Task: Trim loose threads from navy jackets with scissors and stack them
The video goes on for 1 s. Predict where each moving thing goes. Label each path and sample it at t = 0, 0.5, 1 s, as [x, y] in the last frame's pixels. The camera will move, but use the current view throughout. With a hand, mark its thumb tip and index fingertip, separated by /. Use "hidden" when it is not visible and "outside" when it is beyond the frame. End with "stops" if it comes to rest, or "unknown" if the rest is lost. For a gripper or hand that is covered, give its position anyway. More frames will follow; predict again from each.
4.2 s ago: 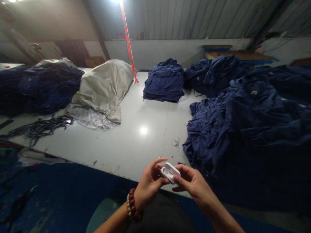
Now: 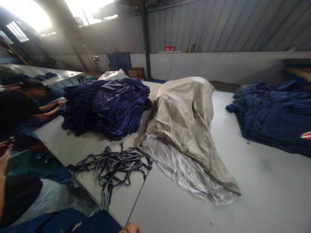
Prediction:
beige woven sack with plastic liner: [184, 129] [184, 129] [182, 118]
left hand: [144, 203]/[144, 200] [168, 176]/[167, 177] [175, 133]/[172, 136]

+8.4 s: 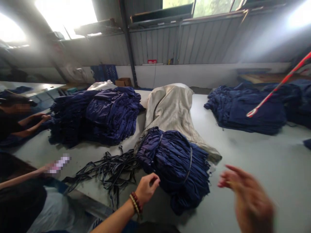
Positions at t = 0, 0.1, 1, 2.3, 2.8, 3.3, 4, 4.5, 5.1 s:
tied bundle of navy jackets: [173, 165] [173, 165] [175, 159] [172, 157] [174, 160] [176, 170] [181, 175] stops
dark tie strap with white edging: [190, 162] [190, 162] [190, 162] [190, 158] [191, 157] [193, 176] [201, 173] stops
dark tie strap with white edging: [159, 142] [159, 142] [159, 142] [159, 142] [160, 139] [158, 149] [167, 144] [167, 146] [164, 151]
left hand: [159, 180]/[159, 183] [162, 171]/[163, 174] [171, 179]/[173, 168] [162, 174]/[158, 175] [159, 143]/[157, 144] [157, 160]/[154, 164] [169, 146]/[169, 149] [169, 146]/[166, 146] [165, 151]/[161, 156]

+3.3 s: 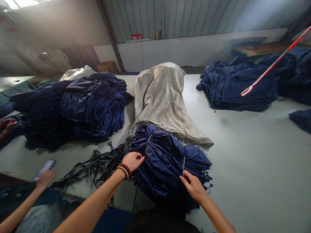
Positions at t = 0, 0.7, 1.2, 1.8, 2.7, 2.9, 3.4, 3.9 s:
tied bundle of navy jackets: [165, 166] [171, 169] [171, 167] [171, 168] [179, 177] stops
dark tie strap with white edging: [184, 167] [192, 161] [193, 162] [192, 165] [196, 169] [196, 169] [195, 161] [191, 160]
dark tie strap with white edging: [147, 142] [157, 136] [157, 138] [153, 145] [154, 149] [154, 149] [156, 148] [153, 149]
left hand: [144, 157]/[142, 162] [158, 140]/[158, 142] [158, 139]/[155, 139] [153, 146]/[149, 152] [151, 204]/[152, 203] [148, 213]/[149, 207] [155, 160]/[157, 157] [153, 158]/[150, 155]
right hand: [180, 176]/[183, 181] [188, 158]/[192, 166] [191, 158]/[191, 165] [191, 158]/[194, 170] [201, 206]/[200, 211] [206, 215]/[204, 215] [198, 167]/[197, 169] [193, 164]/[193, 165]

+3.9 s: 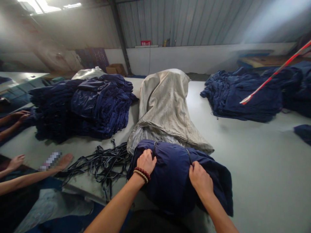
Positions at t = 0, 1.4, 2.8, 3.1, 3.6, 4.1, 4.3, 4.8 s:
tied bundle of navy jackets: [177, 177] [174, 198] [158, 194] [167, 206] [173, 215] [172, 210] stops
dark tie strap with white edging: [190, 161] [194, 185] [192, 173] [195, 177] [193, 189] [191, 181] [191, 180] [194, 186]
dark tie strap with white edging: [155, 149] [149, 176] stops
left hand: [154, 157]/[152, 153] [153, 226]/[153, 228] [186, 212]/[187, 189] [192, 232]/[188, 199] outside/[183, 216] [187, 227]/[186, 198] [185, 224]/[186, 197] [187, 224]/[185, 196]

